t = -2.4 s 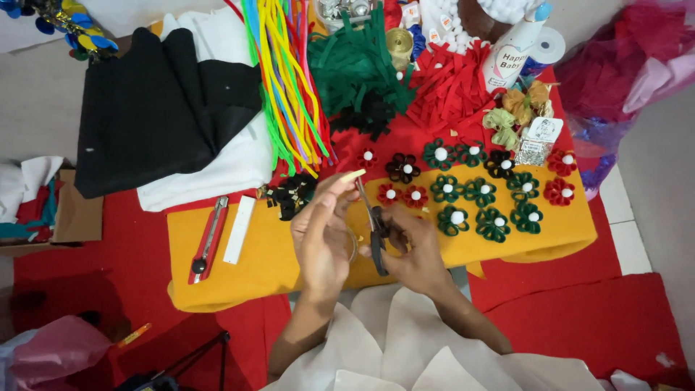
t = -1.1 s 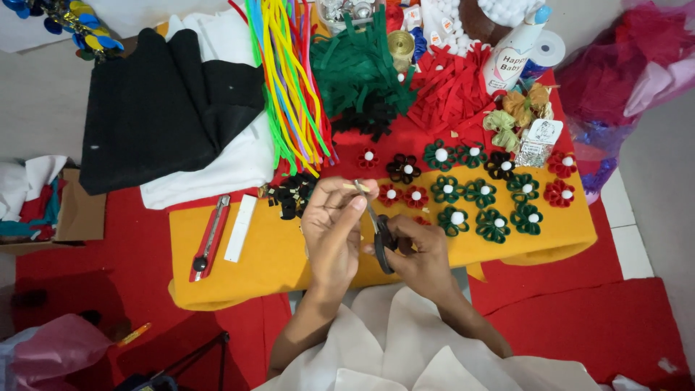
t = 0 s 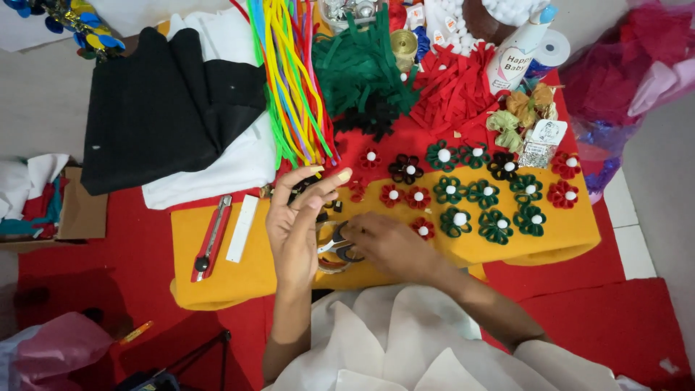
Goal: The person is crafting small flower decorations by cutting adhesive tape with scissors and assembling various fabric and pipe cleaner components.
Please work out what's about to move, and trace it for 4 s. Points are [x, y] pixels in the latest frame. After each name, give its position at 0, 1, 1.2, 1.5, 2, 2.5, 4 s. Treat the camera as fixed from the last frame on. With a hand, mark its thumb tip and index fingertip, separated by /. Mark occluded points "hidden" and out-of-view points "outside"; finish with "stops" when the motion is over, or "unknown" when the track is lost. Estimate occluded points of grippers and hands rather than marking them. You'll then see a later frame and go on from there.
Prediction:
red fabric strip: hidden hidden hidden hidden [424, 152] [378, 178] [383, 206]
small yellow tape piece: [316, 169] [320, 169] [320, 169] [320, 171] [335, 150] [321, 157] hidden
small yellow tape piece: [344, 176] [345, 175] [345, 175] [344, 177] [357, 161] [341, 166] [350, 171]
left hand: [319, 197]/[314, 170] [319, 204]/[320, 170] [319, 203]/[321, 169] [319, 205]/[320, 171] [366, 190]/[332, 149] [363, 183]/[318, 156] [377, 197]/[343, 168]
right hand: [348, 244]/[346, 238] [440, 124]/[446, 124] [445, 124]/[448, 125] [446, 120]/[446, 124] [437, 142]/[429, 141] [397, 188]/[392, 174] [385, 201]/[384, 194]

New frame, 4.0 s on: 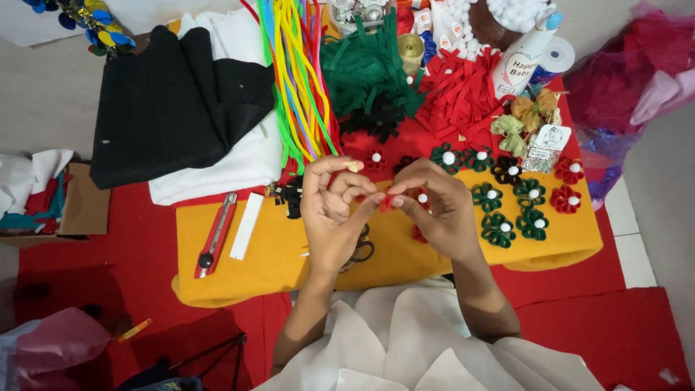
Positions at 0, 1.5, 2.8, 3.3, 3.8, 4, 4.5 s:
red fabric strip: [386, 202] [381, 216] [376, 214] [376, 213] [383, 210] [383, 212] [391, 204]
small yellow tape piece: [354, 167] [367, 174] [365, 178] [365, 179] [359, 190] [360, 193] [357, 207]
left hand: [381, 193]/[347, 164] [382, 217]/[351, 165] [380, 217]/[350, 179] [379, 215]/[349, 183] [384, 212]/[344, 194] [387, 214]/[344, 196] [370, 224]/[339, 216]
right hand: [388, 197]/[387, 190] [398, 213]/[397, 216] [383, 216]/[386, 213] [385, 214]/[389, 193] [392, 208]/[397, 202] [393, 209]/[395, 205] [401, 198]/[402, 197]

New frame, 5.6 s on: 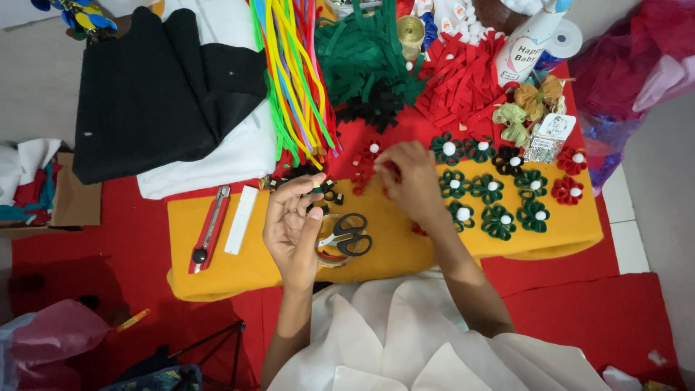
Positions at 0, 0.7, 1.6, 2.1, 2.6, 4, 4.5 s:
red fabric strip: hidden hidden hidden [442, 106] [447, 102] [378, 182] [382, 182]
small yellow tape piece: [315, 180] [316, 201] [317, 199] [318, 199] [314, 178] [332, 156] [341, 161]
left hand: [319, 206]/[310, 189] [318, 204]/[299, 198] [296, 199]/[290, 184] [301, 199]/[293, 185] [314, 197]/[301, 176] [356, 183]/[354, 185] [363, 184]/[363, 188]
right hand: [376, 168]/[378, 165] [434, 118]/[438, 118] [438, 106]/[445, 108] [433, 110]/[441, 107] [449, 110]/[451, 103] [395, 179]/[395, 170] [405, 171]/[404, 174]

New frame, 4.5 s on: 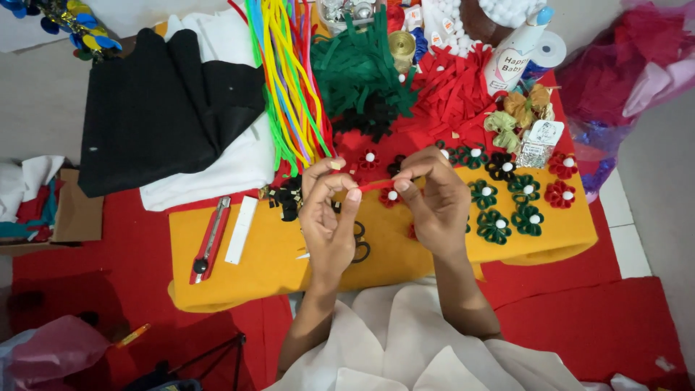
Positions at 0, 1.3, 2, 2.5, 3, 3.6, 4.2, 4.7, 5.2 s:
red fabric strip: [376, 185] [377, 195] [388, 219] [369, 214] [369, 220] [372, 226] [377, 221] [382, 220] [402, 206]
small yellow tape piece: [336, 165] [346, 159] [376, 164] [393, 208] [383, 221] [383, 229] hidden hidden hidden
left hand: [357, 186]/[357, 191] [381, 198]/[378, 187] [395, 218]/[396, 214] [375, 214]/[375, 211] [378, 218]/[374, 216] [384, 225]/[380, 223] [384, 218]/[383, 216] [386, 216]/[385, 213] [402, 268]/[389, 195]
right hand: [397, 174]/[396, 177] [386, 189]/[384, 186] [378, 168]/[384, 166] [393, 205]/[395, 207] [381, 216]/[383, 219] [380, 223]/[388, 227] [388, 219]/[393, 214] [390, 212]/[393, 212] [418, 203]/[412, 203]

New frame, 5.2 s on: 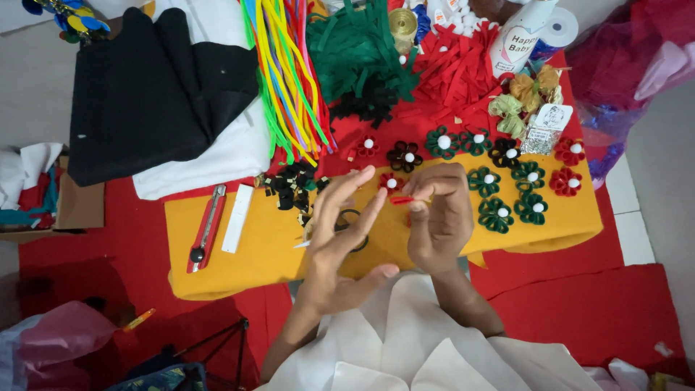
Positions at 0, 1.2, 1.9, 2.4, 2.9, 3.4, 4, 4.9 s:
black-handled scissors: [346, 230] [346, 230] [342, 227] [362, 247] [415, 222] [405, 240] [400, 248] [403, 243]
yellow tape roll: hidden [327, 239] [330, 239] [337, 240] [342, 222] [342, 218] [341, 222] [340, 224]
red fabric strip: [402, 200] [356, 177] hidden hidden hidden hidden hidden hidden
left hand: [401, 266]/[388, 190] [330, 221]/[328, 189] [333, 267]/[305, 214] [347, 270]/[325, 211] [358, 264]/[327, 177] [355, 260]/[328, 168] [356, 266]/[331, 174] [355, 263]/[332, 176]
right hand: [419, 196]/[412, 196] [365, 172]/[359, 171] [366, 238]/[367, 221] [384, 270]/[378, 254] [412, 228]/[416, 192] [410, 274]/[410, 213] [408, 276]/[405, 222] [404, 251]/[412, 221]

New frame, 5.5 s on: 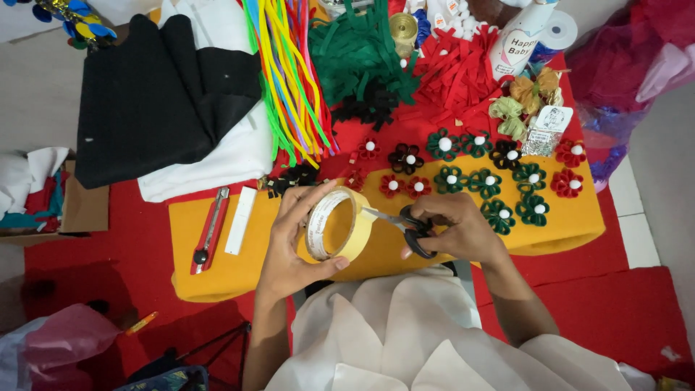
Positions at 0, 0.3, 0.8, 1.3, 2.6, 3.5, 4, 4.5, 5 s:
black-handled scissors: [405, 226] [401, 225] [418, 213] [409, 249] [383, 220] [376, 231] [378, 233] [374, 234] [365, 243]
yellow tape roll: [339, 226] [332, 237] [332, 239] [337, 236] stops
yellow tape strip: [371, 212] [369, 200] [389, 180] [369, 227] [332, 181] [357, 189] [355, 190] [351, 194] [350, 193]
left hand: [353, 263]/[330, 182] [345, 275]/[325, 193] [333, 273]/[326, 211] [361, 227]/[361, 224] [313, 203]/[324, 186] [335, 214]/[351, 194] [333, 218]/[353, 198] [330, 227]/[346, 201] [345, 209]/[318, 184]
right hand: [401, 241]/[412, 223] [392, 248]/[401, 230] [453, 203]/[417, 242] [438, 245]/[413, 274] [369, 258]/[381, 212] [356, 261]/[371, 244] [357, 259]/[374, 248] [355, 255]/[375, 248] [356, 272]/[366, 268]

